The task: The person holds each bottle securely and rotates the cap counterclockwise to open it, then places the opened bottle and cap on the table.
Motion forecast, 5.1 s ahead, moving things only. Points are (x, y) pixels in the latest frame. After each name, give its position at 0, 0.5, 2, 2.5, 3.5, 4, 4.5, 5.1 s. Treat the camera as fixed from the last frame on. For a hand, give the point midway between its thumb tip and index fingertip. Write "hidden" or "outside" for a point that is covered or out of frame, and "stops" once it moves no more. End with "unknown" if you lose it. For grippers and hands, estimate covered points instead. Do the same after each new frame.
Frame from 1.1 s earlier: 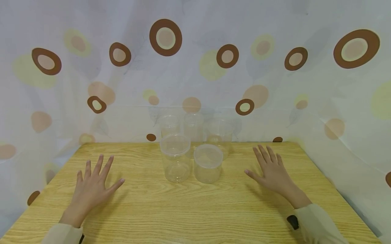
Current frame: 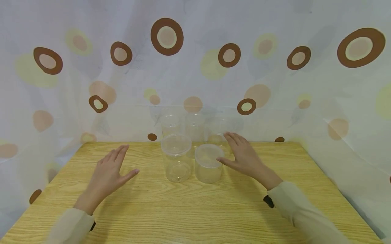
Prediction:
left hand: (140, 157) (153, 158) (176, 152) (177, 153) (176, 153) (176, 156) (176, 154) (179, 155)
right hand: (224, 145) (209, 145) (186, 142) unknown

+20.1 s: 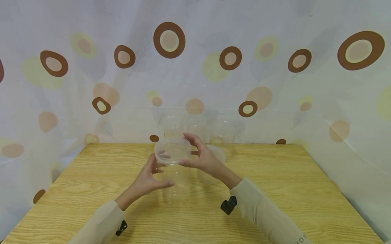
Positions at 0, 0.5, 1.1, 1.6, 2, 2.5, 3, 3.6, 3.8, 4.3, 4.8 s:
tall clear plastic jar: (175, 174) (175, 174) (176, 175) (175, 175) (172, 174) (158, 167) (140, 161) (127, 158) (125, 158) (121, 158) (121, 159)
translucent round screw lid: (173, 150) (172, 149) (175, 151) (174, 150) (181, 142) (204, 137) (237, 133) (259, 146) (262, 150) (267, 160) (269, 165)
left hand: (175, 164) (175, 164) (176, 166) (175, 166) (173, 166) (160, 160) (140, 155) (129, 154) (127, 154) (125, 157) (124, 158)
right hand: (186, 146) (184, 148) (186, 148) (187, 146) (193, 138) (213, 134) (246, 133) (265, 142) (267, 144) (267, 153) (264, 157)

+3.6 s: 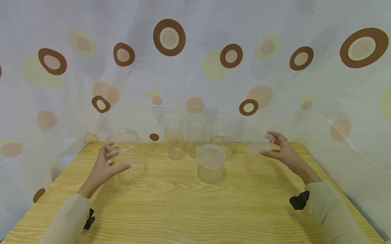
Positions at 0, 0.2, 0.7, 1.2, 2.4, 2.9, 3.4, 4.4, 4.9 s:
translucent round screw lid: (260, 144) (263, 149) (268, 159) (270, 163) (269, 169) stops
left hand: (129, 153) (127, 153) (125, 156) (124, 157) (120, 152) (117, 145) (127, 137) (167, 147) (183, 157)
right hand: (266, 140) (268, 143) (268, 152) (265, 156) (262, 163) (262, 155) (254, 149) (233, 153) (227, 154)

